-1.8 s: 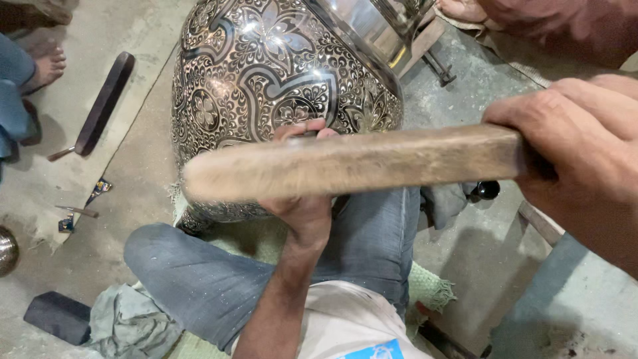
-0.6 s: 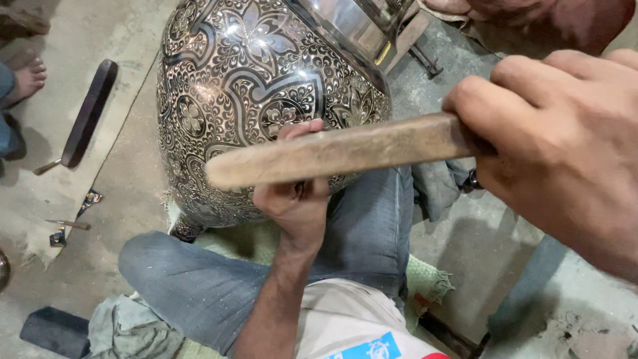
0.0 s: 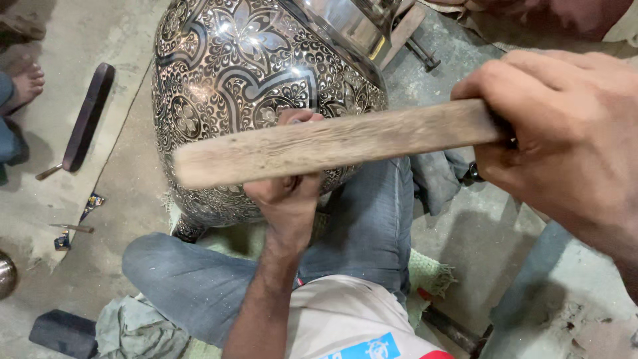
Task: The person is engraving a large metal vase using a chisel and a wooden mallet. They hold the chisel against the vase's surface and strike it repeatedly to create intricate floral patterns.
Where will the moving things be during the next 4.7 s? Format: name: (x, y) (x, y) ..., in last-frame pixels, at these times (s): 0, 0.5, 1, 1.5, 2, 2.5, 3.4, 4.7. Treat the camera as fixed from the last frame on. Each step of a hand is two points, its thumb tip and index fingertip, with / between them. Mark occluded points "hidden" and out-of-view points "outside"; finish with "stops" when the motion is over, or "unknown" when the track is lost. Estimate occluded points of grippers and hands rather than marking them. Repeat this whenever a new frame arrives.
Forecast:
wooden mallet stick: (344, 143) (362, 121) (343, 79) (349, 112) (362, 108) (409, 90) (379, 116) (494, 146)
dark metal chisel: (303, 133) (307, 130) (311, 126) (323, 124) (335, 123) (345, 121) (342, 133) (368, 142)
left hand: (325, 153)/(309, 134) (308, 138)/(307, 132) (324, 134)/(311, 129) (321, 133)/(323, 119) (328, 134)/(335, 115) (332, 144)/(337, 113) (340, 133)/(357, 121) (320, 150)/(365, 128)
right hand: (486, 127)/(471, 100) (466, 108)/(464, 91) (457, 122)/(466, 108) (463, 120)/(469, 120) (463, 136)/(462, 133) (453, 134)/(461, 138) (447, 167)/(451, 158) (426, 186)/(436, 191)

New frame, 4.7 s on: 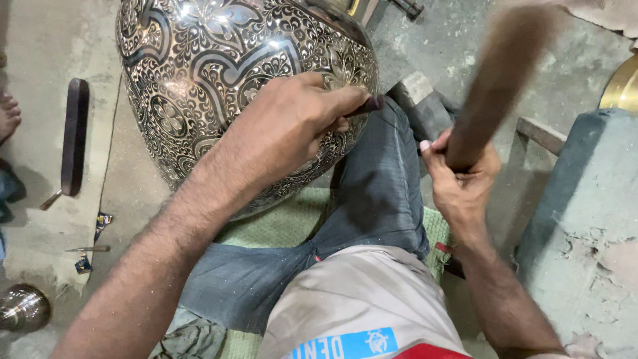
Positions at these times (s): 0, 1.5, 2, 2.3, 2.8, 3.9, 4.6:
wooden mallet stick: (495, 85) (411, 125) (451, 177) (418, 106) (375, 78) (288, 122) (314, 98)
dark metal chisel: (365, 106) (369, 122) (232, 63) (276, 101) (275, 120) hidden hidden
left hand: (316, 124)/(359, 92) (345, 133)/(356, 120) (259, 83)/(226, 46) (297, 105)/(261, 80) (295, 122)/(268, 108) (294, 133)/(286, 123) (293, 122)/(294, 115)
right hand: (430, 141)/(442, 144) (411, 175)/(418, 168) (382, 170)/(395, 162) (406, 165)/(416, 144) (478, 106)/(474, 38) (450, 119)/(455, 90) (447, 116)/(456, 74)

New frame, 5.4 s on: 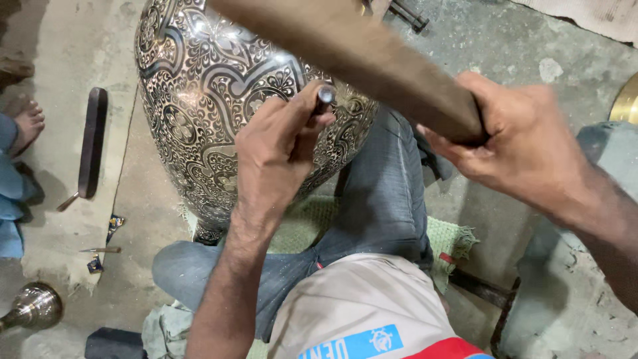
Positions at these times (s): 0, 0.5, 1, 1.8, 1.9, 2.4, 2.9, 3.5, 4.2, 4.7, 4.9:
wooden mallet stick: (364, 55) (465, 67) (414, 82) (391, 102) (437, 97) (398, 120) (485, 126) (469, 169) outside outside outside
dark metal chisel: (322, 100) (327, 109) (326, 110) (345, 111) (353, 111) (351, 119) (362, 125) (144, 32) (208, 63) (203, 74) (218, 74)
large engraved metal vase: (257, 85) (257, 85) (257, 85) (257, 85) (257, 85) (257, 85) (257, 85) (254, 95) (232, 92) stops
left hand: (320, 123)/(318, 88) (311, 125)/(320, 86) (321, 124)/(323, 94) (320, 128)/(336, 112) (318, 134)/(346, 100) (319, 137)/(348, 111) (318, 145)/(356, 113) (194, 60)/(167, 30) (233, 73)/(180, 34) (227, 81)/(187, 48) (239, 87)/(212, 66)
right hand: (444, 141)/(462, 117) (438, 140)/(463, 99) (449, 162)/(461, 129) (429, 177)/(442, 159) (429, 177)/(442, 160) (420, 188)/(431, 166) (418, 192)/(435, 188) (392, 188)/(407, 179) (502, 34)/(500, 18) outside outside

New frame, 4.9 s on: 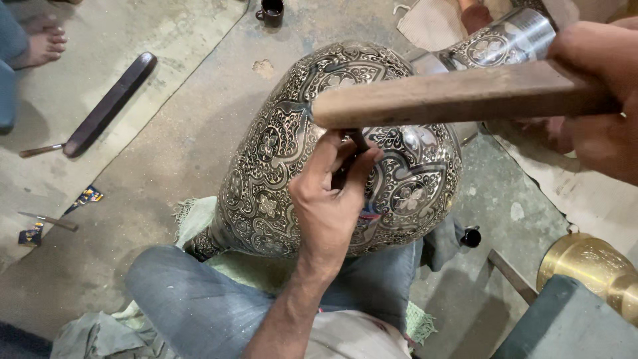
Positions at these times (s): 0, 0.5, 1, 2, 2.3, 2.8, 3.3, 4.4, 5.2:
wooden mallet stick: (464, 96) (442, 88) (442, 61) (455, 129) (518, 84) (442, 127) (474, 104) (512, 119) (554, 132)
dark metal chisel: (359, 140) (359, 139) (370, 139) (383, 149) (387, 145) (394, 150) (402, 150) (404, 159) (402, 164)
left hand: (371, 158)/(359, 132) (374, 154)/(365, 124) (378, 158)/(368, 124) (384, 163)/(391, 145) (381, 165)/(388, 131) (385, 166)/(396, 149) (391, 171)/(403, 141) (384, 178)/(400, 155) (379, 180)/(400, 157)
right hand: (560, 126)/(535, 84) (524, 119)/(522, 89) (508, 128)/(529, 104) (536, 150)/(536, 130) (513, 147)/(523, 144) (517, 160)/(525, 148) (515, 170)/(526, 160) (496, 187)/(510, 180) (506, 192)/(517, 183)

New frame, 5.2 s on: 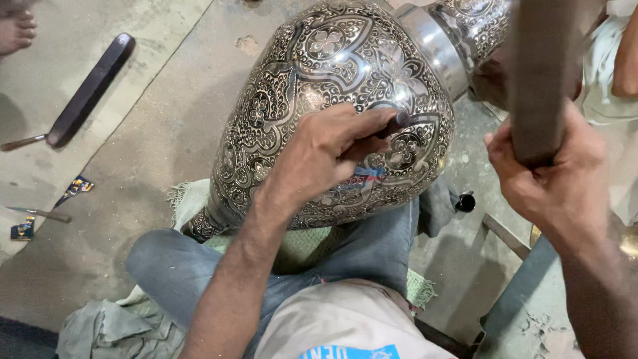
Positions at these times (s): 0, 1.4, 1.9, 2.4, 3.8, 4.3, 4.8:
wooden mallet stick: (541, 75) (435, 106) (433, 113) (420, 121) (384, 150) (449, 88) (454, 56)
dark metal chisel: (394, 125) (376, 131) (366, 141) hidden hidden (305, 99) (345, 86)
left hand: (373, 144)/(392, 118) (372, 146)/(380, 127) (362, 154)/(367, 142) (362, 150)/(366, 149) (353, 165)/(354, 163) (327, 119)/(301, 85) (365, 105)/(339, 64)
right hand: (497, 141)/(508, 131) (512, 141)/(514, 123) (511, 141)/(516, 122) (525, 142)/(515, 119) (510, 130)/(494, 123) (499, 143)/(519, 104) (515, 91)/(526, 56)

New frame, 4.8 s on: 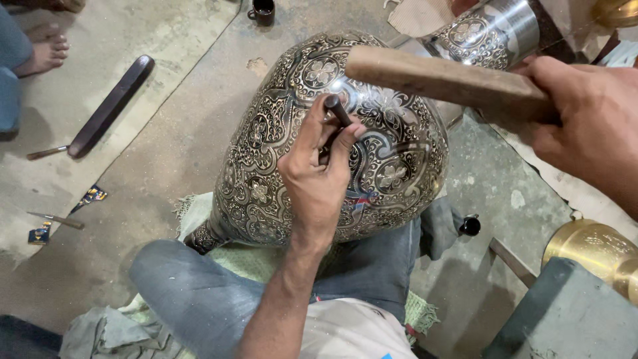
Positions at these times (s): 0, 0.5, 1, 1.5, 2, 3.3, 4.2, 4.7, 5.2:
wooden mallet stick: (451, 85) (412, 82) (399, 42) (413, 80) (429, 80) (494, 69) (419, 117) (519, 95) (436, 127)
dark metal chisel: (340, 113) (342, 124) (346, 115) (354, 120) (366, 116) (383, 125) (390, 142) (395, 140) (389, 145)
left hand: (359, 131)/(334, 92) (358, 131)/(346, 116) (358, 132)/(346, 100) (368, 138)/(357, 109) (374, 139)/(368, 110) (371, 148)/(382, 122) (380, 152)/(396, 135) (379, 159)/(395, 136) (379, 157)/(397, 137)
right hand: (511, 120)/(521, 87) (469, 93)/(480, 63) (495, 86)/(497, 61) (511, 104)/(506, 77) (512, 114)/(511, 87) (481, 131)/(494, 123) (491, 144)/(496, 142) (485, 158)/(497, 153) (496, 165)/(503, 153)

